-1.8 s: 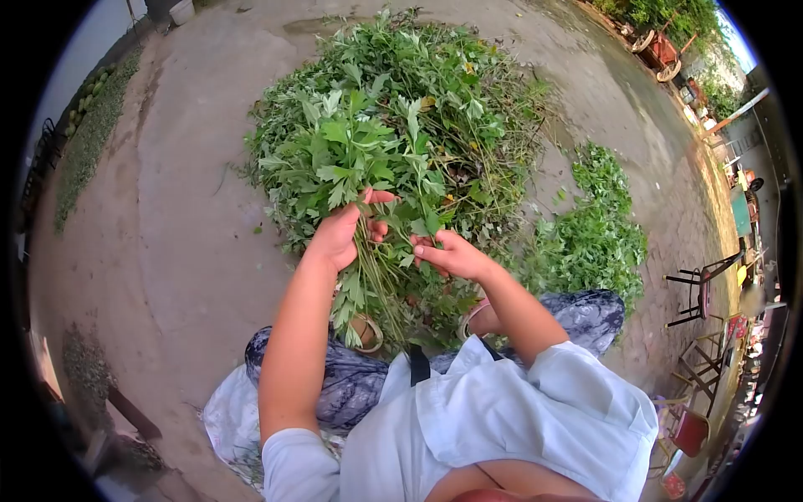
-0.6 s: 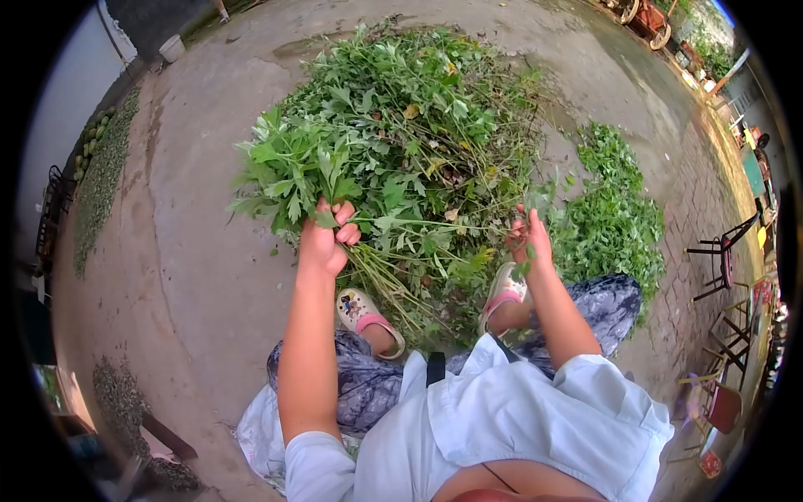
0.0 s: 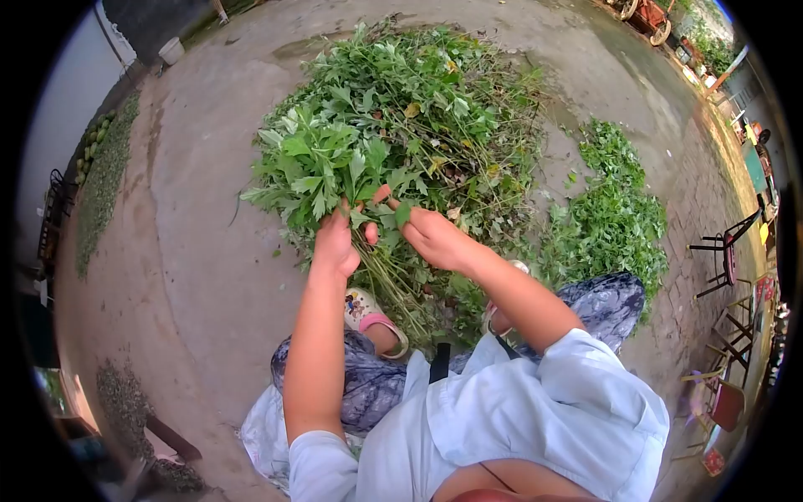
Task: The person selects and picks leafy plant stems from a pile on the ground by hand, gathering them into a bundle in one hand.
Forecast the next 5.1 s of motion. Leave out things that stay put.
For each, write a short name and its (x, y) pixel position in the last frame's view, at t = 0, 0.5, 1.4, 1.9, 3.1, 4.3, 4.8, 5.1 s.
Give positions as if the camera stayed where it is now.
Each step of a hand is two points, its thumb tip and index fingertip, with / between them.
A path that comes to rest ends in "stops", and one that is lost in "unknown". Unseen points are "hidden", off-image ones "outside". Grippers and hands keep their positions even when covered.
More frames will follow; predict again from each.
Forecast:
bundle of leafy stems: (324, 179) (339, 187) (320, 184) (313, 192) (344, 156) (319, 139) (326, 134) (324, 135)
leafy plant stem: (401, 213) (410, 233) (387, 228) hidden hidden hidden hidden hidden
left hand: (342, 190)/(367, 187) (361, 211)/(371, 214) (342, 198)/(355, 199) (342, 202)/(357, 205) (358, 184)/(375, 193) (347, 159)/(360, 152) (357, 159)/(371, 150) (357, 161)/(371, 151)
right hand: (406, 224)/(395, 215) (431, 241)/(436, 236) (404, 245)/(395, 243) (354, 242)/(343, 223) (364, 208)/(376, 193) (488, 99)/(491, 92) (472, 130)/(435, 106) (467, 124)/(447, 105)

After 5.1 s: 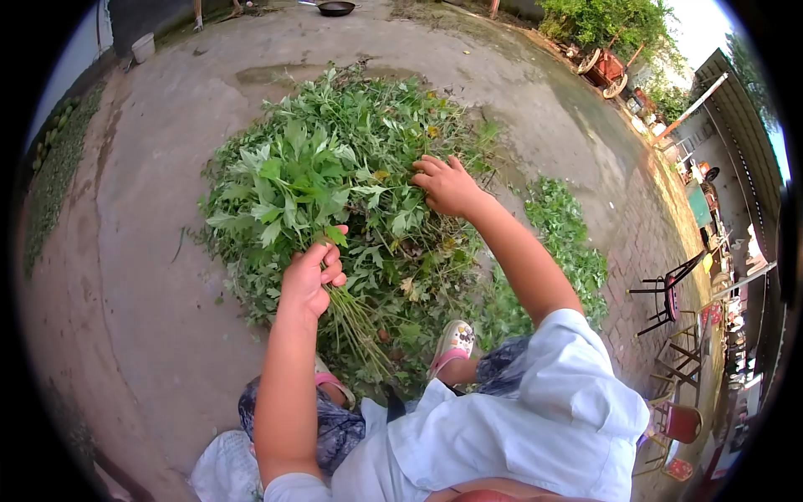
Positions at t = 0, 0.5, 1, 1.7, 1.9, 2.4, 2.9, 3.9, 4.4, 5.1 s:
bundle of leafy stems: (295, 207) (291, 207) (313, 225) (294, 236) (294, 233) (310, 229) (315, 234) (316, 228) (305, 237) (283, 248)
leafy plant stem: (391, 191) (405, 154) (342, 270) (367, 260) (362, 265) (418, 315) (360, 278) (370, 246) (357, 271) (338, 285)
left hand: (327, 240)/(342, 230) (323, 238)/(338, 230) (330, 255)/(340, 256) (327, 267)/(331, 268) (324, 263)/(323, 259) (342, 269)/(353, 270) (342, 260)/(350, 269) (351, 282)/(357, 294) (343, 280)/(353, 294) (321, 258)/(340, 256)
right hand: (433, 200)/(415, 178) (453, 157)/(419, 128) (368, 274)/(345, 250) (403, 269)/(383, 251) (392, 282)/(376, 260) (426, 292)/(410, 273) (379, 278)/(368, 267) (420, 181)/(419, 180) (370, 274)/(358, 264) (337, 284)/(345, 273)

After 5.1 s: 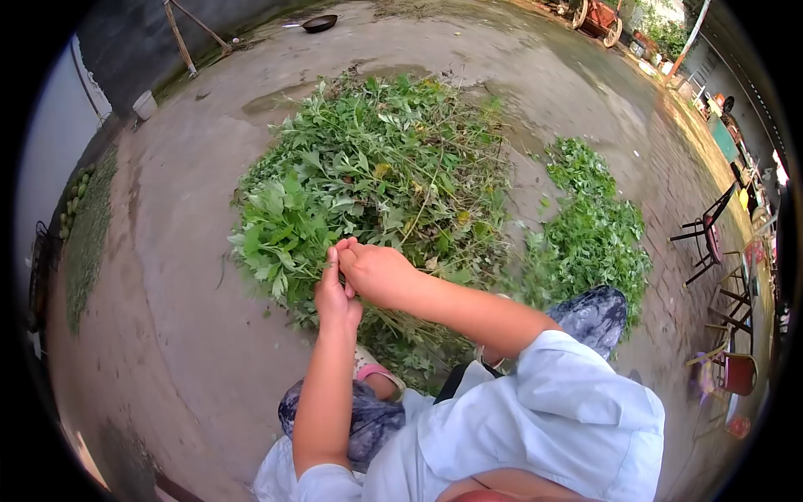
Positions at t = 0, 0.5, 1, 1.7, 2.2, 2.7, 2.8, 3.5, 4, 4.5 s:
bundle of leafy stems: (295, 245) (231, 277) (255, 251) (301, 229) (271, 249) (276, 266) (291, 258) (251, 263) (258, 256) (263, 254)
leafy plant stem: (351, 270) (376, 256) hidden hidden hidden hidden hidden hidden hidden hidden
leafy plant stem: hidden (410, 165) (389, 155) (352, 252) (337, 275) (335, 247) hidden hidden hidden hidden
left hand: (328, 247)/(348, 243) (240, 266)/(253, 273) (279, 261)/(295, 264) (333, 251)/(356, 253) (300, 253)/(310, 267) (310, 269)/(318, 267) (321, 276)/(328, 272) (277, 267)/(290, 263) (287, 258)/(300, 262) (294, 262)/(300, 254)
right hand: (347, 268)/(353, 257) (482, 209)/(478, 197) (403, 186)/(412, 183) (377, 261)/(374, 269) (417, 295)/(411, 274) (354, 265)/(356, 257) (330, 305)/(327, 294) (408, 161)/(412, 144) (402, 244)/(406, 233) (416, 188)/(419, 174)

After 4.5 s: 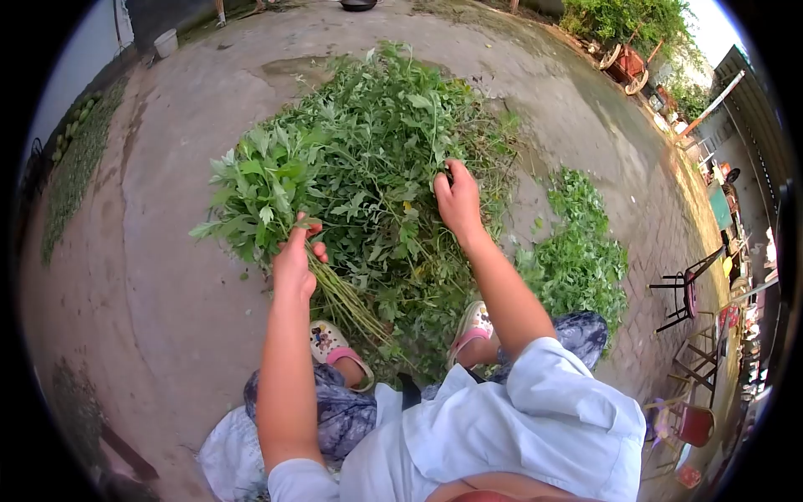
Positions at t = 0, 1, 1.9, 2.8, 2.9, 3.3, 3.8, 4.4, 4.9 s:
bundle of leafy stems: (270, 205) (291, 197) (297, 201) (282, 221) (280, 225) (326, 206) (396, 204) (334, 193) (393, 198)
leafy plant stem: hidden hidden hidden hidden hidden (472, 233) (492, 223) (518, 222) (420, 244)
left hand: (301, 219)/(308, 213) (320, 212)/(333, 221) (320, 213)/(334, 223) (298, 233)/(312, 240) (298, 236)/(310, 243) (344, 224)/(356, 235) (418, 228)/(432, 237) (360, 200)/(368, 197) (417, 238)/(418, 239)
right hand: (443, 174)/(446, 162) (475, 178)/(472, 179) (478, 234)/(477, 230) (305, 479)/(272, 462) (386, 281)/(376, 279) (479, 246)/(486, 235) (502, 237)/(488, 236) (523, 246)/(502, 248) (424, 260)/(418, 267)

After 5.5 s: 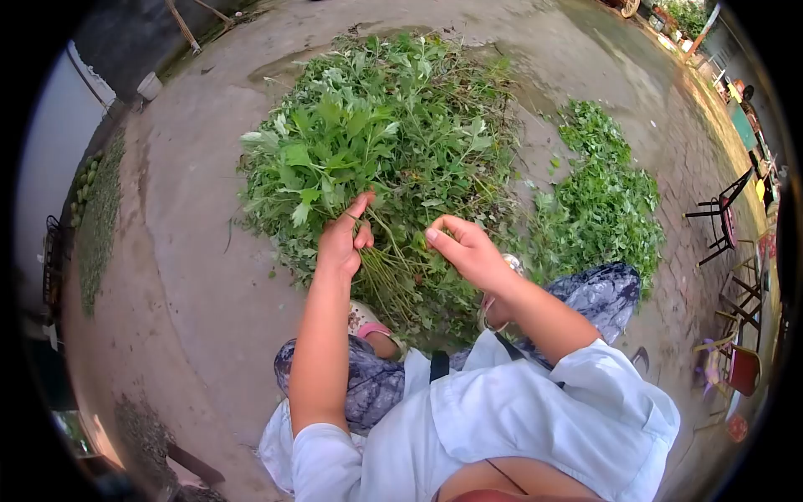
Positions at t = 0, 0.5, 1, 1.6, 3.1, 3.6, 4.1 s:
bundle of leafy stems: (329, 169) (310, 182) (308, 183) (311, 180) (303, 191) (300, 189) (309, 180)
leafy plant stem: hidden (465, 151) (470, 154) (371, 220) (374, 229) hidden hidden
left hand: (358, 199)/(370, 197) (338, 198)/(350, 202) (334, 204)/(342, 211) (346, 207)/(361, 218) (332, 205)/(344, 215) (326, 204)/(332, 224) (340, 202)/(361, 205)
right hand: (428, 237)/(429, 241) (531, 193)/(537, 185) (461, 159)/(456, 169) (390, 239)/(385, 225) (441, 186)/(419, 232) (432, 165)/(442, 158) (445, 152)/(428, 154)

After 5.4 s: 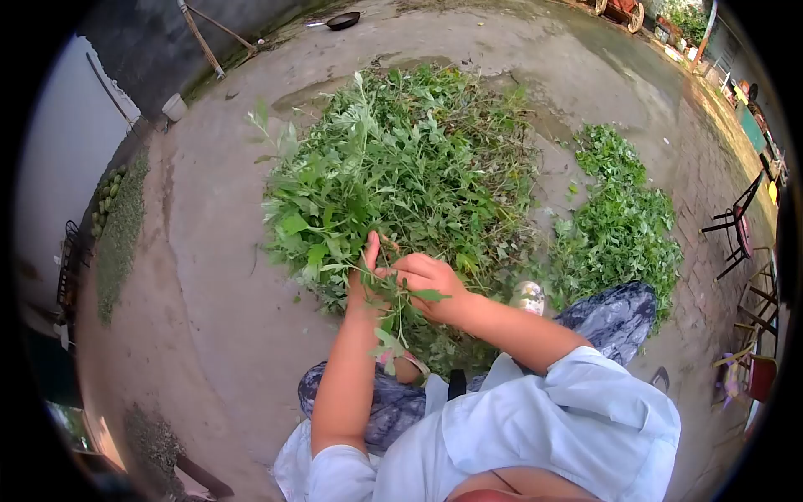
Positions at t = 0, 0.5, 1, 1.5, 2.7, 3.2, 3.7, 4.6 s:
bundle of leafy stems: (333, 226) (347, 216) (348, 207) (381, 201) (315, 218) (319, 220) (298, 230) (339, 226)
leafy plant stem: (364, 238) (401, 195) (431, 253) (435, 210) (409, 229) (403, 238) (429, 204) (390, 257)
left hand: (371, 234)/(381, 239) (368, 236)/(382, 248) (382, 229)/(393, 242) (414, 240)/(418, 243) (345, 241)/(359, 241) (358, 244)/(368, 246) (321, 239)/(330, 248) (373, 250)/(377, 265)
right hand: (402, 281)/(388, 268) (411, 210)/(395, 223) (474, 229)/(460, 246) (425, 225)/(430, 206) (426, 261)/(419, 260) (415, 264)/(419, 259) (516, 221)/(512, 222) (418, 288)/(430, 283)

